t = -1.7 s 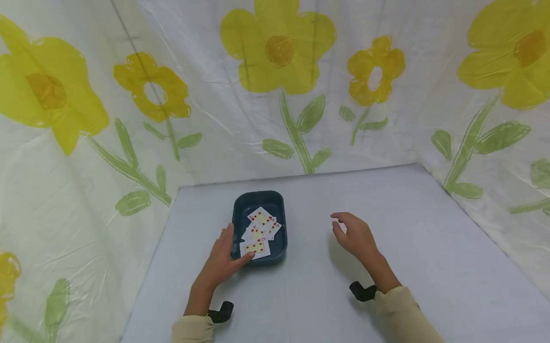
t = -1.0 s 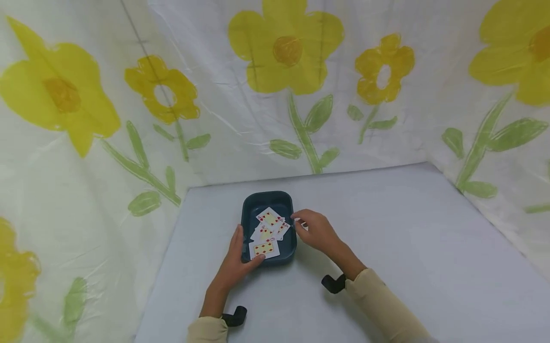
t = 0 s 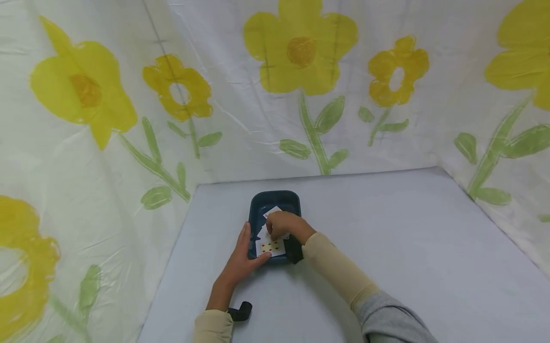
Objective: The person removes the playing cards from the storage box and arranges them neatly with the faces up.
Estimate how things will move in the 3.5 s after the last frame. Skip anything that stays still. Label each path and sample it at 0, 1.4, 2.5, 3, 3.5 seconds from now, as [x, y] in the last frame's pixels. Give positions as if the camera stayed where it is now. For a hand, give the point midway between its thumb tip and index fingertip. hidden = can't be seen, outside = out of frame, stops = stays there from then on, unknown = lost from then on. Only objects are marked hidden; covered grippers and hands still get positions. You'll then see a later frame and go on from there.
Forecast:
red diamonds playing card: [270, 247] [268, 239] [315, 211] stops
right hand: [268, 239] [265, 236] [317, 210] [320, 213] [316, 206]

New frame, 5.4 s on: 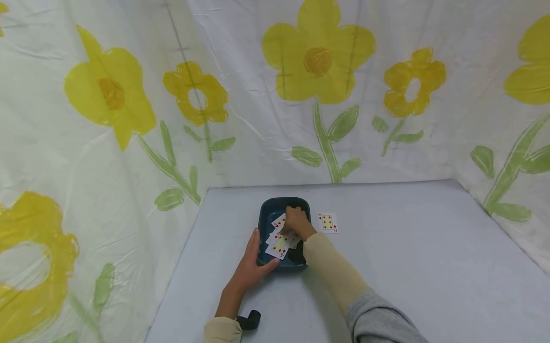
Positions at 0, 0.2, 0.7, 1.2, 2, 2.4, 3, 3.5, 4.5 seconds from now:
red hearts playing card: [281, 222] [280, 222] [282, 222] [285, 215] [315, 210] [332, 213] [344, 222] [351, 222] [351, 222]

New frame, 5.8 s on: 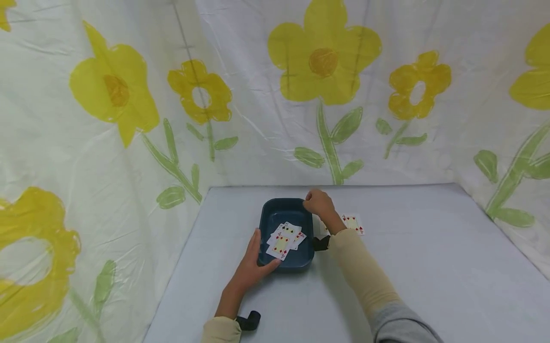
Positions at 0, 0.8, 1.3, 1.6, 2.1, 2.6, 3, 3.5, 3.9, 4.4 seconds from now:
red diamonds playing card: [281, 246] [281, 246] [280, 247] [279, 248] [277, 238] [281, 226] [286, 223] [287, 218] [296, 211] [314, 207]
right hand: [304, 203] [280, 219] [275, 236] [275, 238] [278, 234] [282, 223] [284, 218] [287, 211] [297, 204] [317, 201]

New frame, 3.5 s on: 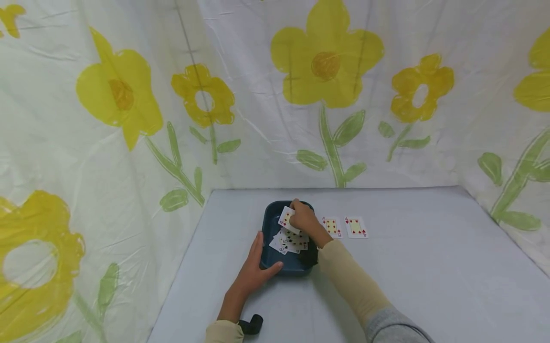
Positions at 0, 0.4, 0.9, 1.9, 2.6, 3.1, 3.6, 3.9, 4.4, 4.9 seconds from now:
red diamonds playing card: [290, 220] [298, 213] [317, 209] [353, 219] [368, 222] [378, 224] stops
right hand: [289, 214] [299, 206] [319, 204] [356, 214] [371, 216] [383, 221] [386, 226] [385, 227] [384, 224] [361, 208]

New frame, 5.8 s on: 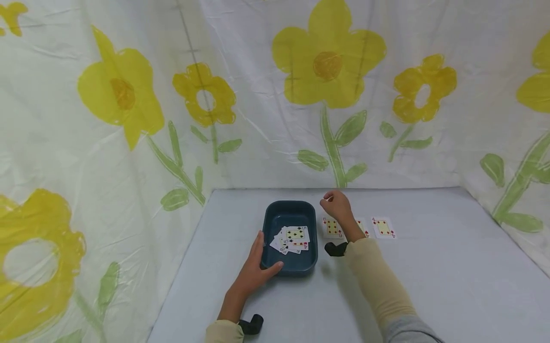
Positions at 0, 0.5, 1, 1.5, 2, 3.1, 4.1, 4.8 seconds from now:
black-suit playing card: [297, 234] [297, 234] [297, 234] [297, 234] [295, 236] [291, 230] [296, 217] [347, 215]
right hand: [321, 201] [309, 202] [296, 208] [288, 221] [288, 230] [288, 228] [298, 211] [350, 211]

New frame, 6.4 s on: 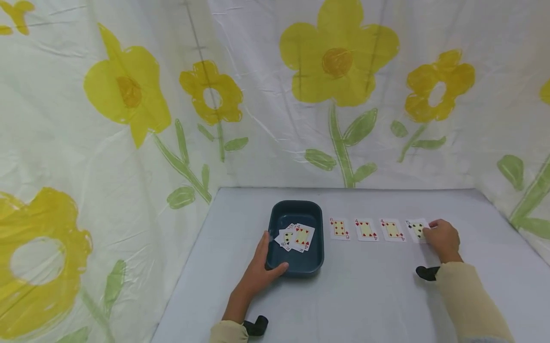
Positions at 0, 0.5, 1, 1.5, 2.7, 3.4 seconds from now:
right hand: [427, 230] [428, 231] [428, 229] [410, 220] [324, 205] [297, 215]

